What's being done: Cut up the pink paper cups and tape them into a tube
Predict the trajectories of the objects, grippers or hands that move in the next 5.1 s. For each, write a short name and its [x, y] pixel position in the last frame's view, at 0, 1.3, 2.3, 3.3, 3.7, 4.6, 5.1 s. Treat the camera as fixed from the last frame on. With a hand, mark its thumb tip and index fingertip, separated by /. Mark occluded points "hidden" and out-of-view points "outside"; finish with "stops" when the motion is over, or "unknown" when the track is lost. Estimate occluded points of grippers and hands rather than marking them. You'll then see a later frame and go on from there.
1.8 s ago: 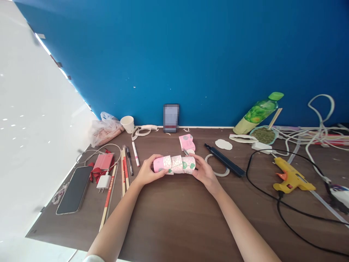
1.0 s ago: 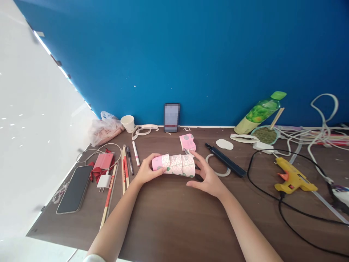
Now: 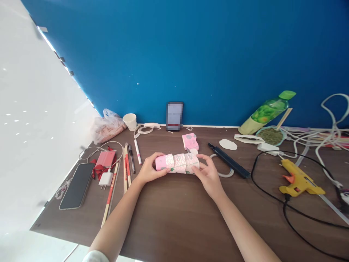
right hand: [193, 166]/[196, 156] [190, 168]/[198, 156] [188, 170]/[194, 157] [188, 170]/[195, 153] [194, 165]/[197, 158] [183, 175]/[188, 155] [186, 173]/[190, 156]

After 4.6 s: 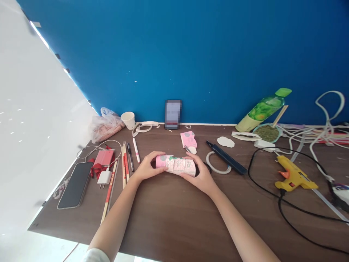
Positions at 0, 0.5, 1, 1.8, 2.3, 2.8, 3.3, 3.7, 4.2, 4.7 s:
left hand: [166, 168]/[166, 154] [169, 170]/[167, 155] [170, 169]/[168, 155] [171, 177]/[169, 157] [171, 175]/[168, 156] [170, 175]/[168, 157] [169, 174]/[169, 156] [172, 176]/[173, 157] [171, 176]/[173, 159] [168, 173]/[171, 158]
right hand: [182, 173]/[187, 153] [185, 170]/[189, 153] [186, 168]/[189, 154] [186, 168]/[189, 155] [190, 166]/[192, 153] [191, 166]/[193, 153] [190, 166]/[192, 154] [187, 167]/[190, 156] [186, 167]/[189, 156] [197, 161]/[193, 152]

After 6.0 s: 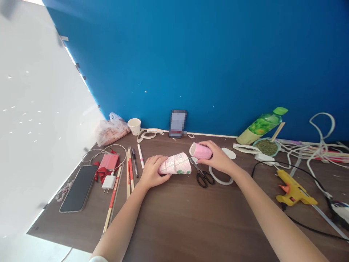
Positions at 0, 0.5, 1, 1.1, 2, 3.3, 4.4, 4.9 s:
pink paper cup with patterned band: [163, 167] [165, 170] [165, 169] [166, 169] [165, 167] [165, 170] [150, 153] [154, 155]
pale pink patterned cup section: [170, 164] [173, 168] [174, 168] [174, 168] [177, 169] [178, 171] [160, 151] [169, 153]
cup section with green spots: [182, 164] [188, 169] [188, 168] [188, 169] [191, 172] [191, 174] [177, 153] [178, 152]
pink cut paper cup: [201, 151] [203, 168] [200, 168] [199, 169] [199, 173] [199, 176] [187, 155] [189, 154]
left hand: [168, 173]/[168, 159] [171, 177]/[172, 162] [171, 175]/[172, 161] [172, 175]/[172, 161] [172, 179]/[169, 158] [172, 178]/[169, 161] [158, 159]/[147, 147] [163, 163]/[153, 149]
right hand: [197, 159]/[197, 143] [200, 178]/[196, 159] [194, 179]/[194, 154] [192, 180]/[194, 156] [190, 183]/[195, 160] [191, 183]/[193, 166] [179, 159]/[183, 146] [171, 157]/[173, 162]

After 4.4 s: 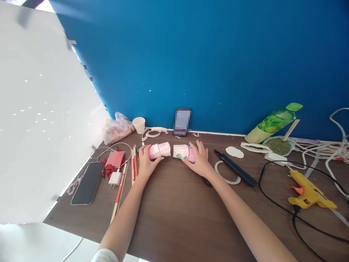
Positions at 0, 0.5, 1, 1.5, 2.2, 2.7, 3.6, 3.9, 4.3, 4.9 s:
pink paper cup with patterned band: [154, 151] [159, 153] [162, 155] [165, 157] [171, 161] [184, 161] [180, 164] [177, 161] [175, 160] [173, 159]
pale pink patterned cup section: [165, 149] [173, 152] [181, 152] [201, 141] [205, 145] stops
long black handheld tool: [236, 168] [236, 168] [236, 168] [236, 168] [236, 168] [236, 168] [236, 168] [234, 166] [240, 165] [201, 175]
left hand: [162, 157]/[152, 145] [168, 161]/[157, 147] [167, 160]/[160, 149] [166, 160]/[163, 152] [174, 165]/[170, 155] [178, 166]/[172, 163] [184, 170]/[182, 171] [179, 165]/[178, 163] [177, 163]/[176, 161] [177, 163]/[176, 164]
right hand: [183, 157]/[188, 144] [176, 155]/[178, 160] [185, 156]/[185, 159] [203, 143]/[203, 144] [178, 171]/[176, 168] [191, 165]/[190, 166] [188, 168]/[186, 170] [223, 162]/[223, 158] [237, 168]/[240, 159] [203, 180]/[197, 168]

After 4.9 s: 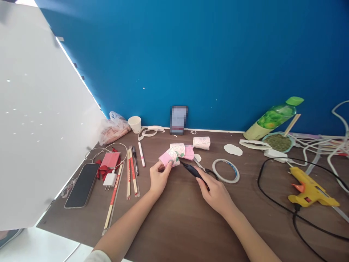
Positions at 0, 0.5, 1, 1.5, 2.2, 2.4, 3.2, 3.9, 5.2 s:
pink paper cup with patterned band: [168, 158] [169, 158] [170, 159] [171, 163] [170, 161] [170, 161] [168, 159] [159, 153] [154, 150]
cup section with green spots: [178, 149] [178, 149] [178, 149] [178, 149] [178, 149] [178, 149] [178, 149] [178, 149] [186, 156]
pink cut paper cup: [189, 152] [189, 152] [189, 152] [189, 152] [189, 152] [189, 152] [189, 152] [189, 152] [198, 162]
long black handheld tool: [197, 174] [198, 175] [197, 173] [197, 176] [196, 174] [196, 174] [196, 172] [239, 170] [244, 175]
left hand: [172, 162]/[172, 163] [173, 163]/[173, 164] [173, 163]/[173, 160] [172, 163]/[173, 163] [173, 165]/[171, 168] [173, 165]/[170, 170] [169, 163]/[167, 170] [156, 153]/[156, 153] [154, 153]/[152, 160]
right hand: [199, 179]/[194, 167] [200, 178]/[193, 167] [201, 178]/[194, 168] [201, 180]/[194, 171] [202, 179]/[195, 170] [202, 179]/[195, 170] [202, 178]/[197, 169] [235, 169]/[238, 165] [187, 164]/[189, 148]

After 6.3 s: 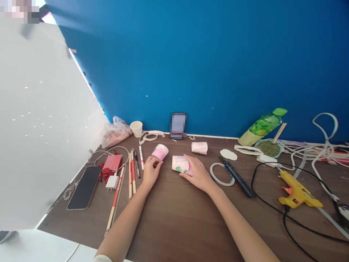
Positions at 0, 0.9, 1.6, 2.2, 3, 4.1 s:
pink paper cup with patterned band: [160, 153] [152, 144] stops
cup section with green spots: [181, 164] [175, 164] [173, 162] stops
pink cut paper cup: [191, 169] [198, 167] [195, 163] stops
thin white tape roll: [222, 174] [222, 174] [221, 172] [200, 174] [194, 179] [196, 184]
left hand: [161, 161]/[161, 164] [171, 169]/[172, 161] [168, 168]/[171, 161] [182, 178]/[181, 167] [184, 178]/[188, 177] [193, 188]/[195, 184]
right hand: [182, 172]/[183, 155] [193, 173]/[193, 161] [220, 179]/[220, 181] [216, 175]/[211, 173] [199, 181]/[197, 174] [200, 183]/[199, 182]

